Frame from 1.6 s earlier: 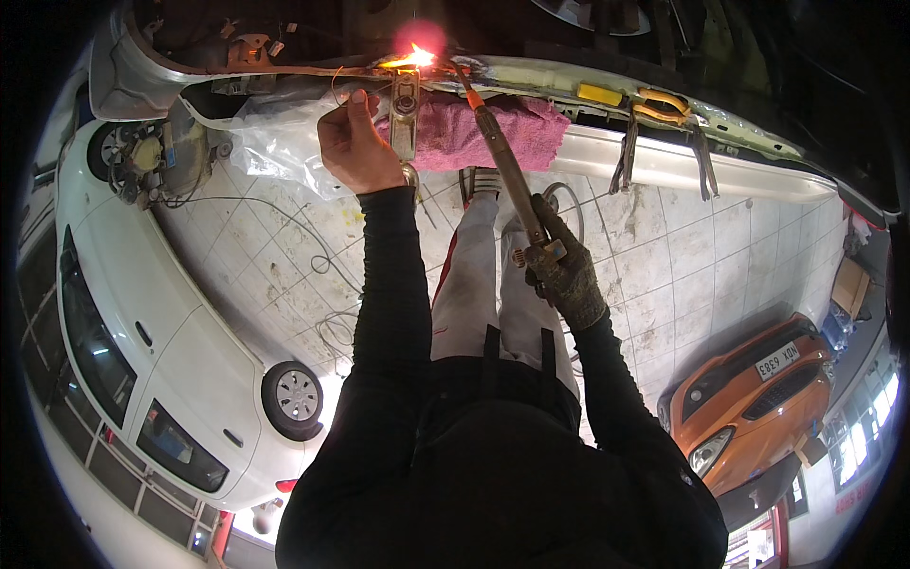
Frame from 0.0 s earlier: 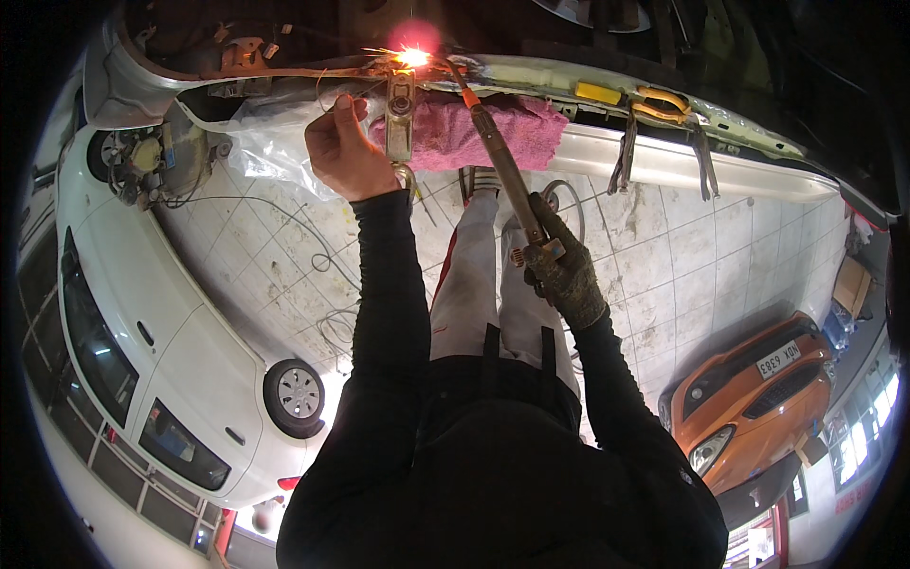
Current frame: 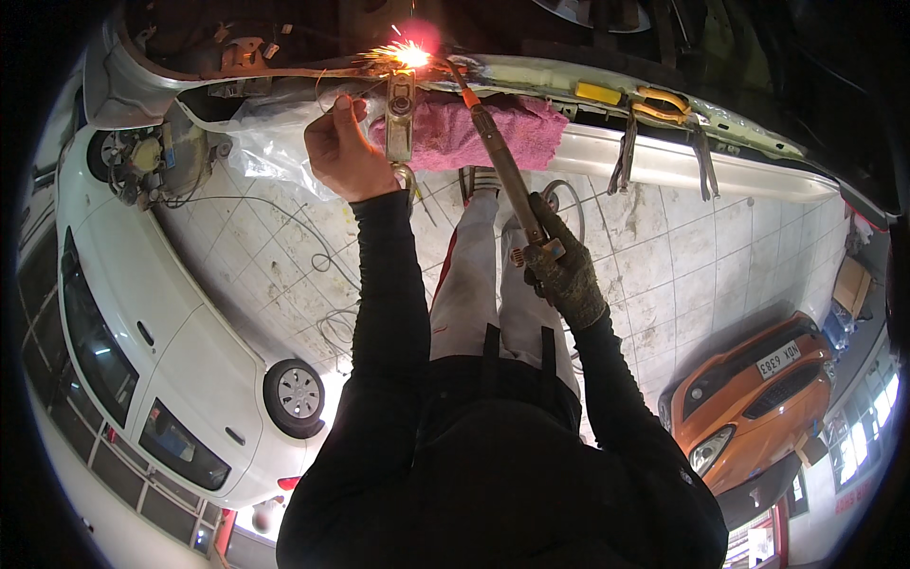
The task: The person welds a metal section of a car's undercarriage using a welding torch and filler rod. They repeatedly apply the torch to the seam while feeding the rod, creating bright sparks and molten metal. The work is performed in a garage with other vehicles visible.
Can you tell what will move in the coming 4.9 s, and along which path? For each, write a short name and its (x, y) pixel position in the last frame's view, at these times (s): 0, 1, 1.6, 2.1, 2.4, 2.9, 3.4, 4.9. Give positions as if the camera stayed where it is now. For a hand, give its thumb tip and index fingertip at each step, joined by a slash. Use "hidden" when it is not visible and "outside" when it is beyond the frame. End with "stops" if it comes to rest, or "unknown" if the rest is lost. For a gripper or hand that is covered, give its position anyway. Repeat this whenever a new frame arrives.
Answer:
gas welding torch with orange collar: (508, 171) (534, 192) (533, 202) (510, 181) (510, 174) (493, 167) (506, 172) (499, 166)
thin bent filler rod: (346, 102) (347, 187) (340, 202) (324, 182) (304, 158) (300, 109) (294, 124) (298, 98)
left hand: (341, 99)/(345, 112) (349, 194)/(353, 196) (332, 214)/(336, 215) (313, 193)/(317, 192) (287, 171)/(291, 171) (290, 110)/(295, 117) (282, 124)/(288, 130) (286, 100)/(293, 107)
right hand: (523, 251)/(534, 203) (552, 282)/(561, 238) (548, 263)/(550, 219) (535, 247)/(537, 207) (531, 259)/(537, 220) (522, 249)/(526, 217) (529, 254)/(530, 219) (534, 256)/(534, 228)

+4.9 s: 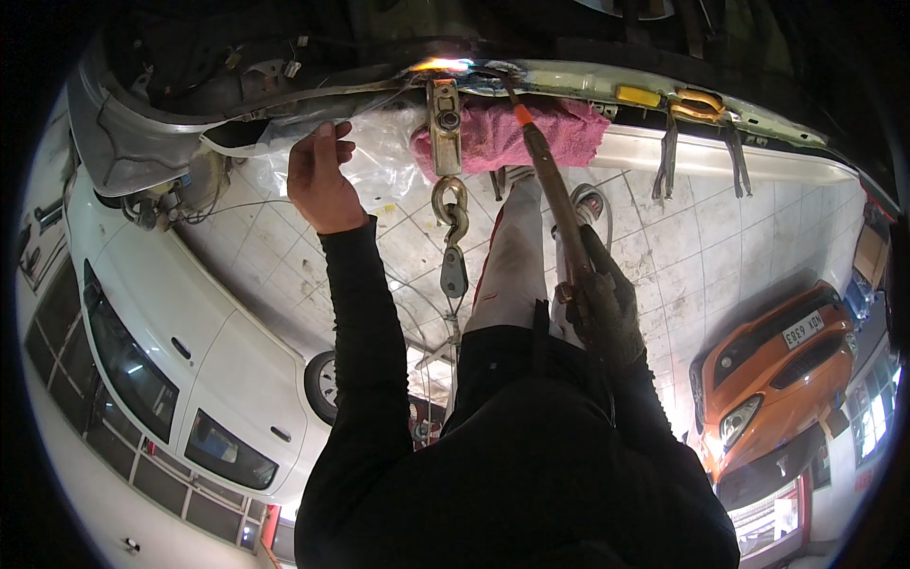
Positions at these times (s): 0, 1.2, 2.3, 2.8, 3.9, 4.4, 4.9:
gas welding torch with orange collar: (552, 182) (533, 173) (551, 180) (555, 182) (530, 177) stops
thin bent filler rod: (334, 124) (339, 104) (334, 117) (344, 113) stops
left hand: (323, 128)/(330, 133) (331, 103)/(337, 111) (324, 117)/(332, 128) (333, 113)/(339, 122) stops
right hand: (593, 273)/(586, 239) (589, 257)/(573, 223) (591, 264)/(579, 234) (594, 266)/(585, 233) (581, 261)/(568, 232) stops

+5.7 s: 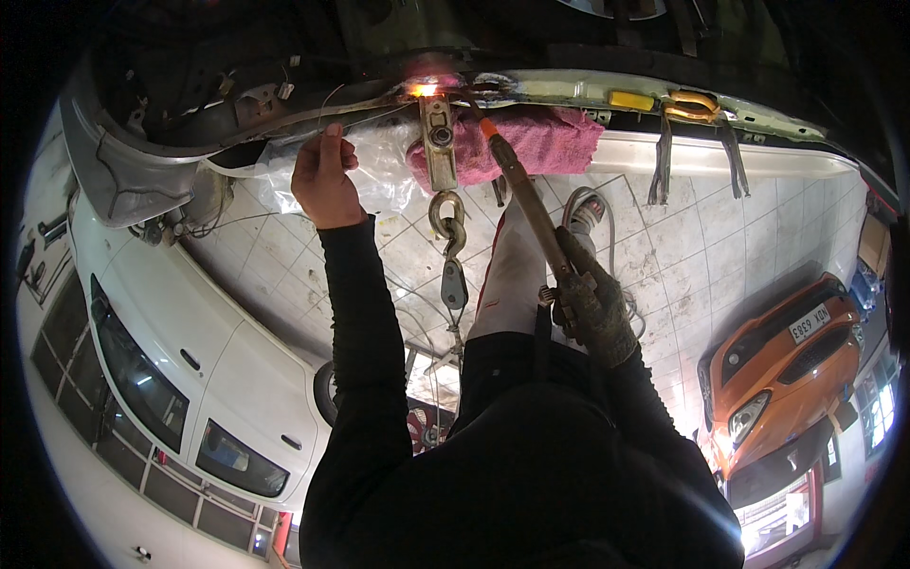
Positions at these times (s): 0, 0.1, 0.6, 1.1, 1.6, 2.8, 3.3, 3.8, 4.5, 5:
gas welding torch with orange collar: (522, 188) (522, 188) (525, 188) (525, 187) (527, 186) (528, 179) (528, 182) (528, 182) (551, 174) (622, 197)
thin bent filler rod: (341, 127) (342, 127) (343, 104) (344, 108) (341, 133) (348, 133) (347, 131) (347, 132) (339, 168) (334, 213)
left hand: (331, 126)/(338, 136) (332, 126)/(339, 137) (334, 103)/(335, 110) (335, 105)/(338, 115) (330, 135)/(342, 139) (334, 136)/(346, 142) (332, 135)/(344, 141) (334, 133)/(344, 142) (332, 169)/(336, 188) (335, 223)/(338, 229)
right hand: (570, 275)/(561, 242) (571, 275)/(561, 243) (574, 273)/(564, 240) (576, 272)/(567, 236) (576, 270)/(569, 234) (581, 267)/(572, 233) (581, 267)/(571, 233) (579, 266)/(571, 232) (600, 273)/(595, 234) (659, 306)/(648, 260)

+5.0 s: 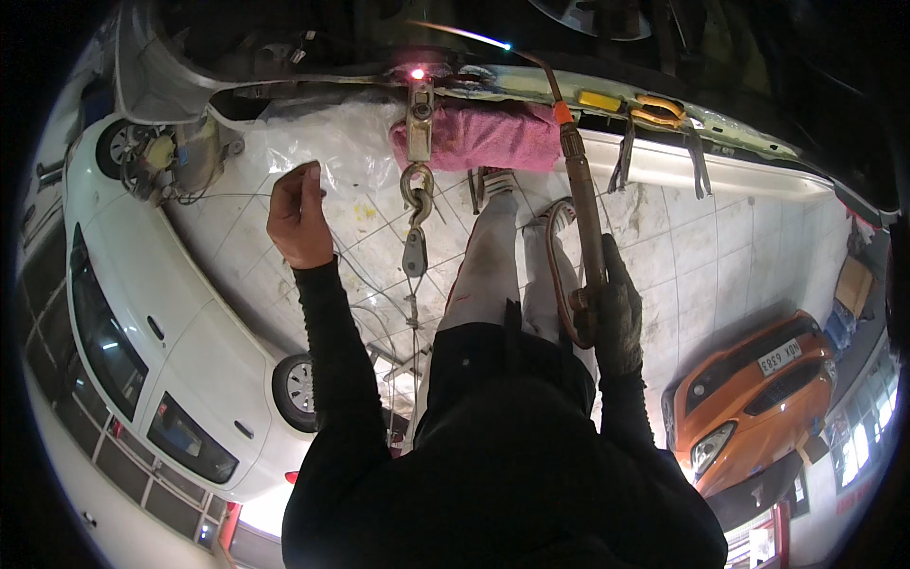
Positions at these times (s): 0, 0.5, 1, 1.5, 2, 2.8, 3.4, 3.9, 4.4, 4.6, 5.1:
gas welding torch with orange collar: (580, 178) (595, 209) (551, 166) (500, 166) (491, 168) stops
thin bent filler rod: (316, 165) (301, 265) (321, 166) (340, 122) (340, 106) stops
left hand: (315, 173)/(316, 181) (300, 271)/(304, 270) (312, 178)/(322, 169) (330, 127)/(346, 126) (332, 109)/(343, 110) stops
right hand: (611, 278)/(605, 244) (641, 303)/(618, 256) (598, 254)/(581, 218) (541, 239)/(536, 215) (526, 242)/(524, 222) (520, 249)/(515, 225) stops

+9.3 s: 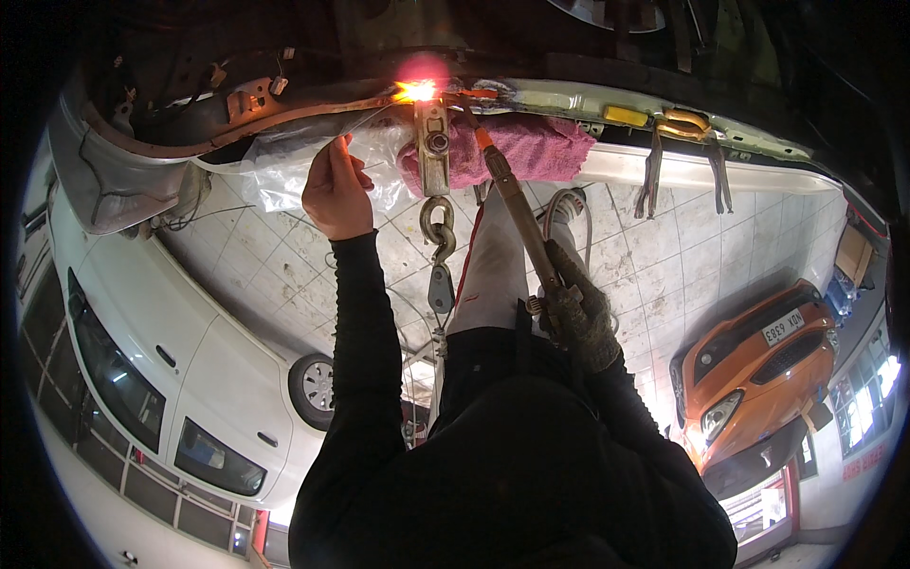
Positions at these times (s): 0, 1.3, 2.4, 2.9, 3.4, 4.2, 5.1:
thin bent filler rod: (344, 135) (349, 166) (354, 155) (354, 155) (355, 155) (355, 153) (349, 157)
left hand: (338, 139)/(349, 137) (344, 172)/(366, 167) (347, 160)/(371, 158) (347, 159)/(370, 158) (347, 159)/(370, 158) (348, 158)/(370, 156) (341, 163)/(363, 160)

